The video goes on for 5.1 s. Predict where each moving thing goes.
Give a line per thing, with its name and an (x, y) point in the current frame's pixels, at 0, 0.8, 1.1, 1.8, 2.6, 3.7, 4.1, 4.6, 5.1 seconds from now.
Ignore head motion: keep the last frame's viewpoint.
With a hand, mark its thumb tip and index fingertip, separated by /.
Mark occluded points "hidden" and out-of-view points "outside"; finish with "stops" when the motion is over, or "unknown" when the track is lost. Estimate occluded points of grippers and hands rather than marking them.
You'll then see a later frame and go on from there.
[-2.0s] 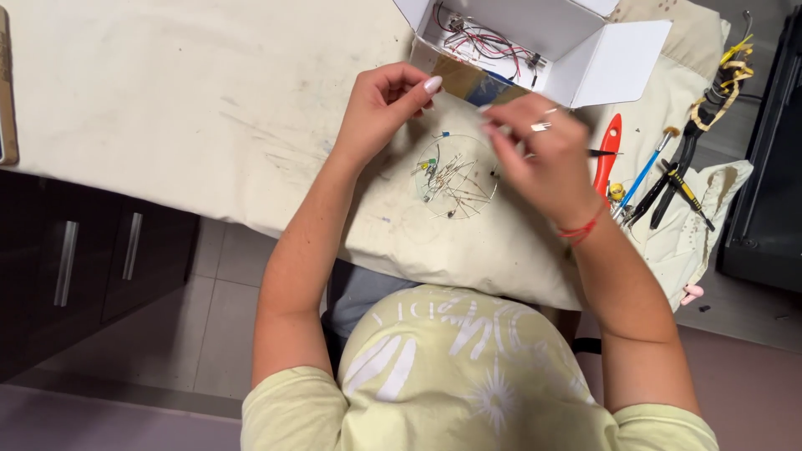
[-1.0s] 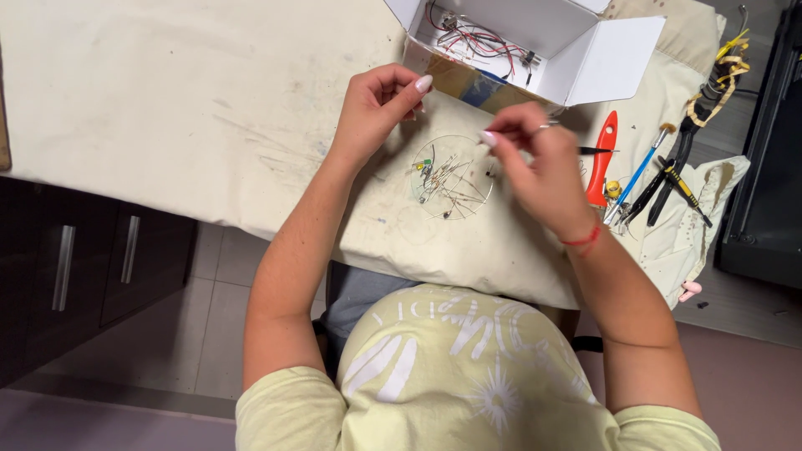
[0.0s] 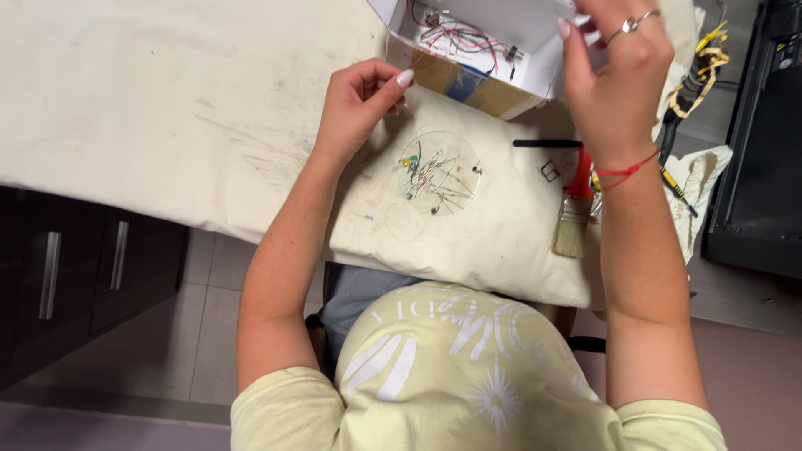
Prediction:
small black electronic component: (475, 169) (475, 169) (473, 166) (476, 164) (574, 64) hidden hidden hidden hidden
tiny metal screw: (480, 172) (480, 172) (480, 172) (480, 172) (480, 172) (480, 181) (580, 139) hidden hidden
left hand: (409, 77)/(407, 89) (410, 73)/(407, 90) (411, 73)/(407, 88) (410, 73)/(407, 90) (403, 77)/(400, 87) (411, 88)/(407, 93) (416, 105)/(414, 104) (415, 110)/(414, 110) (415, 110)/(411, 112)
right hand: (574, 23)/(572, 11) (472, 175)/(483, 153) (472, 170)/(478, 153) (472, 168)/(482, 157) (568, 53)/(593, 49) (483, 174)/(485, 176) (586, 135)/(586, 133) (546, 152)/(542, 145) (431, 183)/(435, 164)

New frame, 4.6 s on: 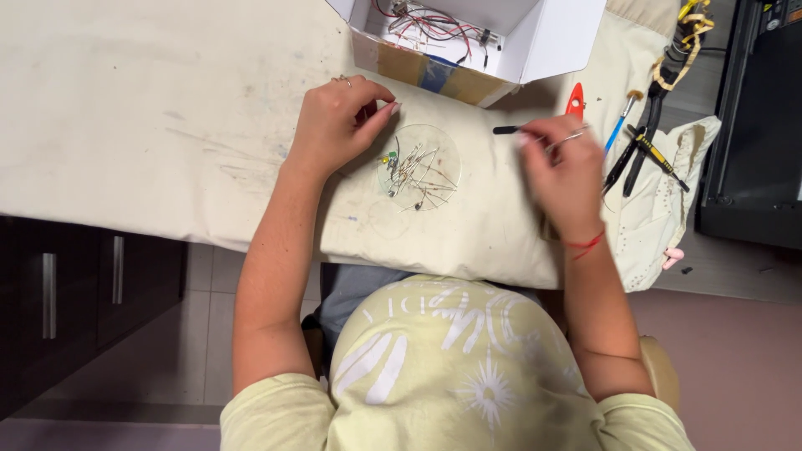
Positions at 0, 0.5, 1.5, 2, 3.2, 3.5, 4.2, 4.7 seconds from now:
resistor with thin wire leads: hidden hidden (426, 162) (431, 163) (443, 151) (451, 144) stops
left hand: (390, 105)/(388, 105) (390, 104)/(386, 107) (419, 173)/(426, 143) (408, 142)/(415, 114) (431, 172)/(429, 157) (439, 168)/(446, 155) (440, 157)/(447, 146) (437, 157)/(445, 142)
right hand: (526, 138)/(522, 131) (413, 177)/(416, 158) (436, 158)/(437, 149) (439, 152)/(437, 140) (459, 125)/(459, 120) (465, 125)/(469, 122) (453, 127)/(466, 117) (453, 131)/(468, 123)

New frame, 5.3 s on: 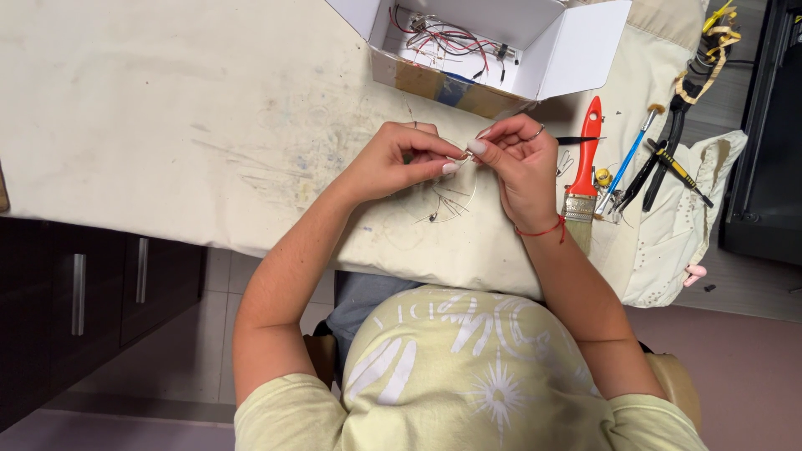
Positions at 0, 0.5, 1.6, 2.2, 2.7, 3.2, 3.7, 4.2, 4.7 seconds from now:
resistor with bent wire leads: hidden hidden hidden hidden (424, 178) (426, 179) (479, 150) (479, 140) (474, 138)
left hand: (453, 167)/(461, 155) (451, 170)/(459, 153) (419, 121)/(429, 113) (408, 102)/(415, 101) (408, 102)/(413, 100) (412, 107)/(417, 103) (470, 168)/(469, 158) (471, 149)/(475, 150) (471, 136)/(470, 144)
right hand: (475, 142)/(490, 135) (479, 138)/(490, 133) (470, 15)/(472, 12) (472, 132)/(471, 134) (431, 181)/(430, 155) (434, 177)/(443, 172) (486, 137)/(494, 135) (487, 134)/(483, 134) (480, 142)/(481, 134)

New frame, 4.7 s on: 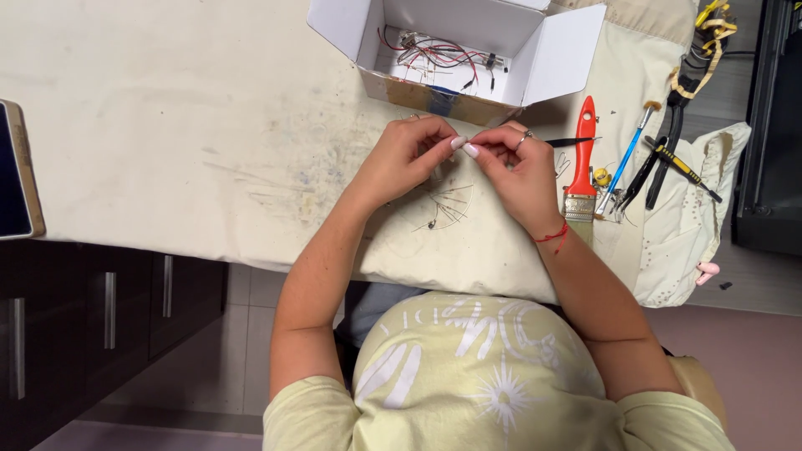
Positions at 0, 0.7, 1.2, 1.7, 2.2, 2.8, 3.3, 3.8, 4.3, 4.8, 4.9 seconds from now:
resistor with bent wire leads: (464, 144) (469, 147) (473, 149) (464, 150) (466, 153) (464, 152) (453, 161) (468, 157) (471, 156) (466, 150) (466, 147)
left hand: (459, 142)/(459, 150) (466, 162)/(456, 169) (463, 141)/(459, 155) (456, 143)/(447, 159) (459, 151)/(450, 168) (461, 153)/(447, 169) (453, 151)/(445, 169) (466, 152)/(467, 143) (470, 147)/(469, 146) (466, 142)/(467, 141) (463, 142)/(465, 139)
right hand: (471, 147)/(471, 140) (463, 183)/(463, 181) (486, 143)/(488, 153) (468, 152)/(474, 133) (468, 151)/(477, 156) (468, 153)/(471, 156) (458, 167)/(465, 165) (466, 156)/(473, 154) (469, 157)/(475, 158) (463, 159)/(471, 149) (467, 157)/(470, 149)

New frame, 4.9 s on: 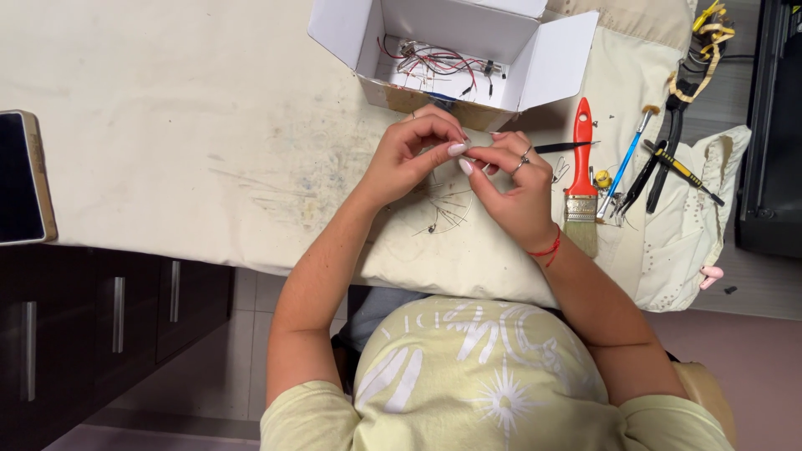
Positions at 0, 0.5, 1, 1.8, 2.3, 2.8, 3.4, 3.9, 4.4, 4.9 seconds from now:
resistor with bent wire leads: (464, 153) (466, 159) (467, 158) (465, 154) (480, 154) (480, 161) (480, 155) (477, 155) (479, 146) (473, 150)
left hand: (460, 148)/(462, 144) (462, 152)/(464, 150) (463, 150)/(463, 150) (459, 144)/(457, 141) (471, 163)/(476, 156) (475, 170)/(472, 173) (470, 163)/(466, 167) (472, 162)/(468, 169) (463, 157)/(470, 148) (460, 159)/(465, 171)
right hand: (464, 163)/(467, 154) (467, 166)/(471, 166) (467, 167)/(471, 167) (468, 156)/(472, 154) (483, 144)/(486, 145) (483, 146)/(487, 156) (485, 141)/(486, 144) (486, 144)/(482, 151) (499, 133)/(496, 142) (495, 134)/(491, 139)

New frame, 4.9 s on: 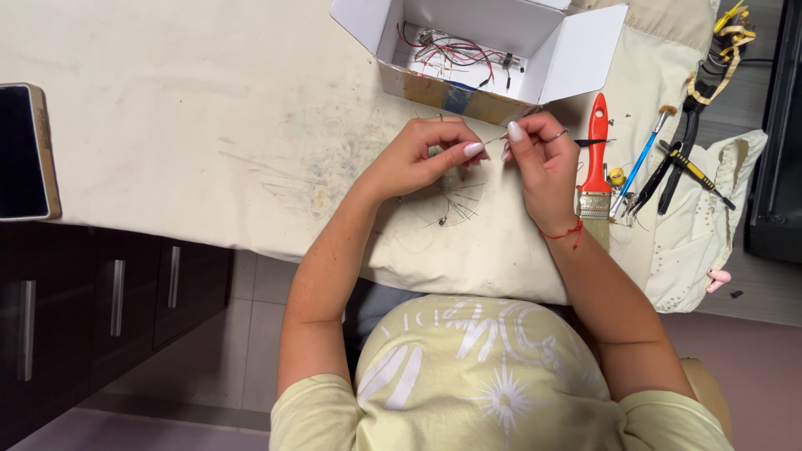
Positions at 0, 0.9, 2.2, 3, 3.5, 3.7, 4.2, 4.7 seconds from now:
resistor with bent wire leads: (493, 140) (483, 150) (488, 148) (433, 68) hidden hidden hidden hidden
left hand: (480, 149)/(484, 161) (477, 154)/(470, 172) (476, 147)/(474, 163) (418, 84)/(428, 78) (428, 64)/(435, 41) (423, 82)/(431, 73) (412, 99)/(417, 103) (423, 106)/(428, 109)
right hand: (515, 126)/(509, 131) (489, 143)/(492, 156) (509, 136)/(508, 155) (519, 133)/(516, 152) (511, 136)/(508, 159) (472, 157)/(475, 162) (456, 206)/(461, 187) (460, 189)/(465, 189)

